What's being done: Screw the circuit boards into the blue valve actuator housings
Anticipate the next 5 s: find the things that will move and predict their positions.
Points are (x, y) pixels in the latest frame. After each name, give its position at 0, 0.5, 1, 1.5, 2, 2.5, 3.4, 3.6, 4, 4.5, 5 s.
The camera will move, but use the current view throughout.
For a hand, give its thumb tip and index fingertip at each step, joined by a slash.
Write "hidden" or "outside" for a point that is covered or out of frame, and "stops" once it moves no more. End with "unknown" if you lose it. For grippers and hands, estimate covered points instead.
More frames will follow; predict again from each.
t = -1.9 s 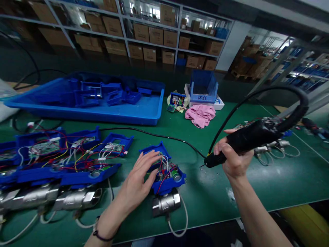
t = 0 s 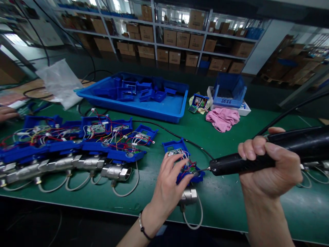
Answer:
black electric screwdriver: (278, 151) (230, 118) (201, 120) (187, 120) (180, 119) (206, 110) (211, 133) stops
left hand: (189, 173)/(188, 161) (174, 161)/(170, 148) (174, 162)/(173, 150) (174, 161)/(172, 150) (174, 161)/(172, 150) (164, 150)/(162, 158) (169, 163)/(173, 153) (168, 176)/(176, 172) (167, 181)/(176, 180) (172, 187)/(179, 185) (169, 164)/(174, 154)
right hand: (269, 147)/(273, 131) (206, 122)/(212, 110) (180, 126)/(184, 116) (167, 131)/(172, 122) (165, 126)/(170, 115) (200, 118)/(205, 110) (198, 148)/(188, 147) (200, 177)/(195, 149) (200, 192)/(198, 153) (202, 192)/(199, 153) (204, 164)/(200, 148)

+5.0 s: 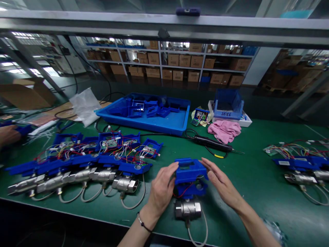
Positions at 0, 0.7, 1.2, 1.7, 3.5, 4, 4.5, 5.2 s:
steel valve with blue actuator housing: (189, 188) (179, 184) (159, 171) (158, 173) (143, 168) stops
steel valve with blue actuator housing: (294, 165) (294, 165) hidden hidden (296, 161) (283, 163) (268, 174) (188, 190)
row of steel valves with blue housings: (82, 163) (82, 163) (90, 166) (100, 162) hidden hidden (81, 160) (81, 160)
left hand: (174, 176)/(178, 166) (165, 177)/(163, 164) (84, 173)/(64, 169) (41, 159)/(24, 164) unknown
right hand: (207, 175)/(203, 159) (189, 172)/(185, 163) (167, 166)/(170, 159) (166, 167)/(169, 160) (310, 154)/(317, 152) (283, 156)/(303, 155) (272, 191)/outside (184, 201)/(211, 176)

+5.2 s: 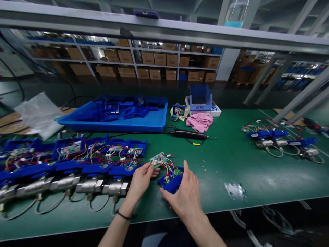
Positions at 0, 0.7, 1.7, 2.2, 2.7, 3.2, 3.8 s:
steel valve with blue actuator housing: (172, 180) (171, 185) (172, 185) (173, 186) (178, 188) stops
left hand: (157, 164)/(158, 166) (154, 160)/(157, 170) (161, 177)/(156, 161) (164, 171)/(158, 157) (171, 166)/(166, 157) (168, 154)/(168, 159) (170, 154)/(169, 159)
right hand: (166, 188)/(187, 161) (171, 166)/(169, 167) (177, 167)/(172, 163) (181, 173)/(177, 169) (190, 173)/(188, 169) (186, 160)/(182, 151) (186, 170)/(183, 154)

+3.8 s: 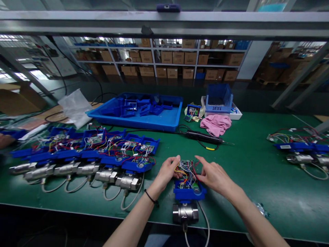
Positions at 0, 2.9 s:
left hand: (181, 157)/(179, 161) (159, 137)/(163, 139)

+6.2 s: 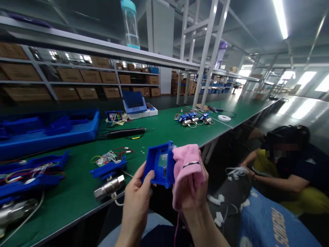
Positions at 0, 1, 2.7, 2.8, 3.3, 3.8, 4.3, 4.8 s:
blue housing cover with window: (159, 165) (138, 196) hidden (124, 206) (123, 205) (138, 189) (135, 200) (128, 207)
pink cloth: (187, 172) (146, 178) (112, 193) (122, 186) (109, 195) (119, 193) (125, 201) (142, 178)
left hand: (157, 168)/(149, 157) (128, 198)/(150, 183) unknown
right hand: (199, 152)/(184, 158) (156, 194)/(152, 180) (136, 237)/(122, 214) (142, 218)/(136, 195) (138, 221)/(127, 202) (134, 218)/(139, 182) (146, 183)/(143, 179) (149, 177)/(152, 173)

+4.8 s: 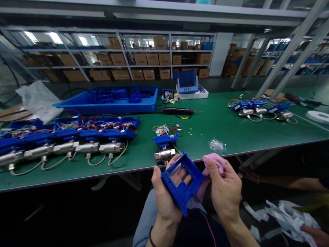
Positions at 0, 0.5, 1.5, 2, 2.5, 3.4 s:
blue housing cover with window: (182, 181) (175, 184) (172, 186) (169, 186) (168, 186) (165, 185)
pink cloth: (213, 166) (182, 181) (177, 190) (173, 185) (177, 190) (173, 196)
left hand: (157, 164)/(180, 155) (156, 168)/(178, 157) (152, 165)/(176, 156) (149, 168)/(172, 156) unknown
right hand: (206, 162)/(206, 158) (182, 205)/(174, 186) (180, 215)/(174, 187) (176, 211)/(173, 180) (182, 204)/(180, 179) (180, 190)/(169, 184)

